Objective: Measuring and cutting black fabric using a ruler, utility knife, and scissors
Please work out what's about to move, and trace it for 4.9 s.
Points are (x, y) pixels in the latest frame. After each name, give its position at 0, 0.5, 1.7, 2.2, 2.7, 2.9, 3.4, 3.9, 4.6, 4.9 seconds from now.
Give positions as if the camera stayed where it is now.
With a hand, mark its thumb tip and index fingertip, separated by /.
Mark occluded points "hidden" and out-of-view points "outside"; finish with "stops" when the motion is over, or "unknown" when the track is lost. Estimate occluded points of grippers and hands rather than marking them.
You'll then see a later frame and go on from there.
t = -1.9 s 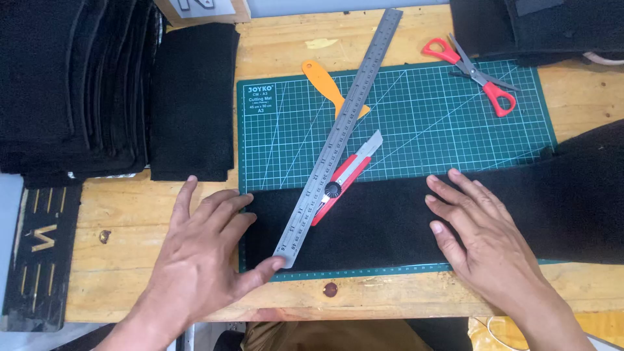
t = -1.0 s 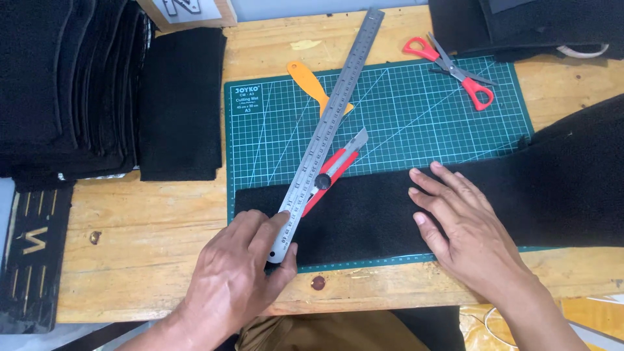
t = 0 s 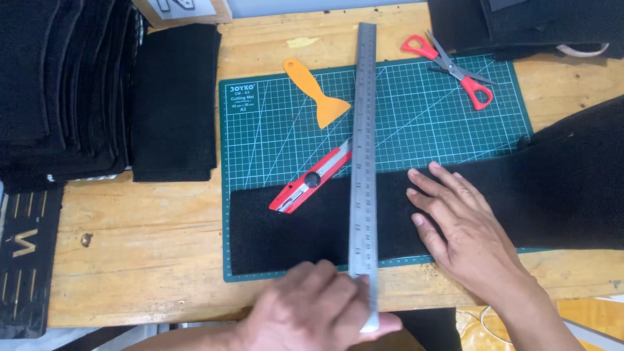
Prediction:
steel ruler: (365, 171) (389, 166) (388, 165) (388, 167) (389, 168) (389, 167) stops
left hand: (409, 325)/(358, 291) (411, 300)/(404, 297) (402, 253)/(399, 205) (405, 255)/(404, 191) (409, 256)/(408, 193) (408, 256)/(407, 193) (409, 257)/(409, 193) (409, 258)/(410, 192) (409, 261)/(403, 184) (411, 262)/(404, 184)
right hand: (415, 222)/(406, 198) (415, 221)/(405, 197) (425, 219)/(409, 197) (426, 220)/(410, 194) (433, 219)/(413, 189) stops

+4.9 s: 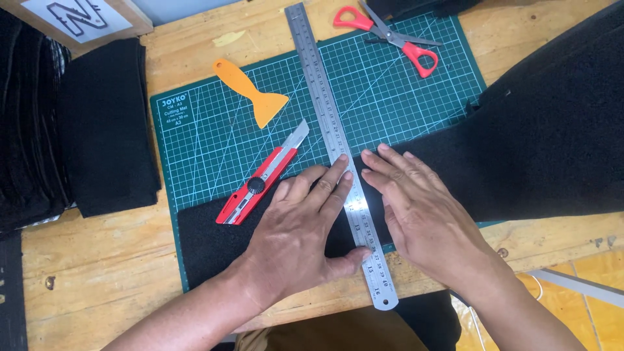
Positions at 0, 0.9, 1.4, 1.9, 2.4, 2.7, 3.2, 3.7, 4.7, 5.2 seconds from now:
steel ruler: (338, 154) (338, 154) (338, 153) (337, 154) (336, 157) (336, 158) (339, 154) (331, 143) (332, 158) (334, 157)
red utility knife: (263, 174) (263, 174) (263, 174) (263, 174) (263, 174) (263, 174) (245, 195) (229, 192) (470, 223) (415, 173)
left hand: (368, 255)/(349, 175) (367, 255)/(349, 175) (369, 255)/(350, 176) (371, 255)/(350, 176) (369, 258)/(349, 174) (369, 255)/(349, 168) (368, 251)/(336, 198) (367, 254)/(340, 205) (365, 257)/(347, 173) (364, 259)/(346, 174)
right hand: (388, 206)/(362, 178) (387, 205)/(364, 178) (387, 207)/(363, 178) (387, 206)/(362, 178) (387, 207)/(360, 177) (365, 201)/(356, 160) (253, 215)/(240, 193) (241, 184)/(230, 187) (448, 271)/(452, 225) (389, 211)/(411, 164)

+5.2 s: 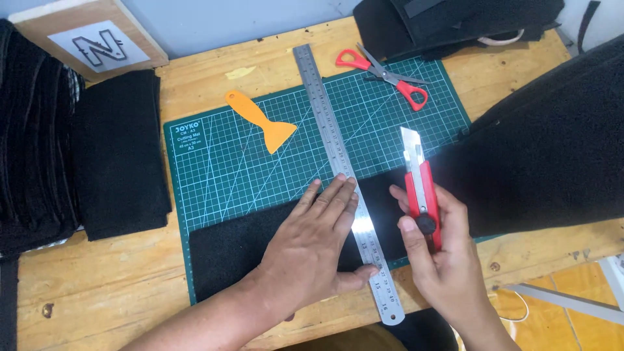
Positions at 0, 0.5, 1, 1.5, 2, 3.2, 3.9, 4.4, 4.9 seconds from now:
red utility knife: (421, 193) (419, 190) (418, 191) (418, 192) (418, 193) (434, 195) (429, 197) (388, 214) (377, 213)
right hand: (404, 226)/(419, 185) (405, 220)/(418, 180) (405, 220)/(416, 177) (404, 220)/(416, 177) (405, 221)/(417, 177) (422, 223)/(437, 189) (415, 223)/(429, 187) (390, 261)/(400, 205) (376, 260)/(386, 206)

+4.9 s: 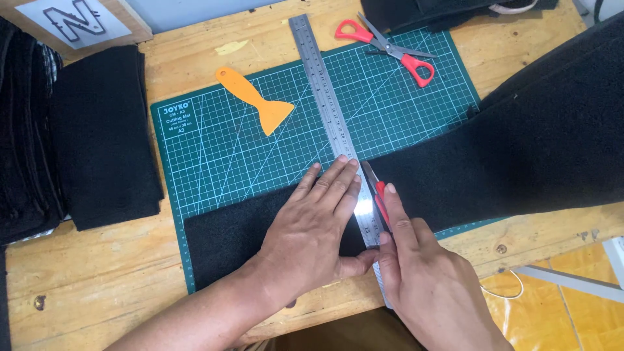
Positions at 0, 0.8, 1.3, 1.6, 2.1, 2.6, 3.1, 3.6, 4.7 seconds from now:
red utility knife: (380, 198) (373, 195) (373, 189) (373, 191) (378, 202) (393, 239) (405, 270) (416, 297) (376, 200)
right hand: (381, 247)/(391, 190) (377, 234)/(379, 181) (378, 237)/(378, 185) (378, 242)/(379, 188) (382, 262)/(383, 203) (395, 292)/(398, 239) (407, 323)/(406, 272) (424, 339)/(423, 287) (379, 240)/(379, 186)

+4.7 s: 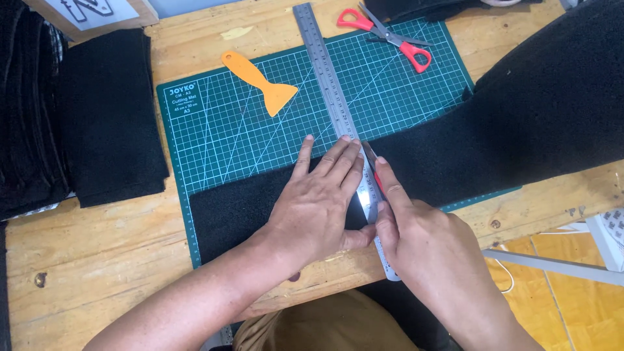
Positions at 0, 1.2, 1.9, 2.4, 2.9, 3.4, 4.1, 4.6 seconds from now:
red utility knife: (377, 177) (408, 253) (439, 279) (417, 136) (403, 123) (378, 148) stops
long black fabric strip: (468, 151) (468, 151) (468, 151) (524, 119) (500, 131) stops
rectangular black fabric piece: hidden hidden hidden (273, 210) (279, 210) (288, 207) (269, 222) (272, 210)
left hand: (377, 236)/(363, 156) (380, 233)/(360, 157) (382, 233)/(361, 157) (383, 232)/(360, 151) (334, 219)/(302, 148) (308, 206)/(296, 164) (252, 182)/(245, 179) (221, 238)/(221, 247)
right hand: (381, 214)/(381, 163) (410, 303)/(408, 254) (436, 298)/(444, 241) (414, 174)/(427, 116) (393, 159)/(412, 109) (357, 172)/(355, 148) (360, 164)/(355, 127) (324, 212)/(306, 165)

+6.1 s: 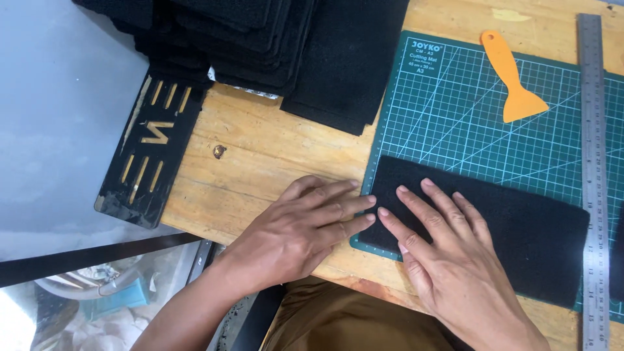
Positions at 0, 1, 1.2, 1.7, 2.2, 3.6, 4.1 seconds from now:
left hand: (348, 239)/(373, 218) (347, 237)/(369, 218) (347, 236)/(369, 217) (349, 239)/(369, 217) (400, 232)/(422, 202) (426, 226)/(447, 204) (419, 228)/(441, 202)
right hand: (406, 254)/(381, 213) (404, 249)/(380, 212) (405, 248)/(380, 212) (405, 249)/(380, 211) (412, 248)/(393, 214) (573, 261)/(572, 217) (574, 259)/(573, 216)

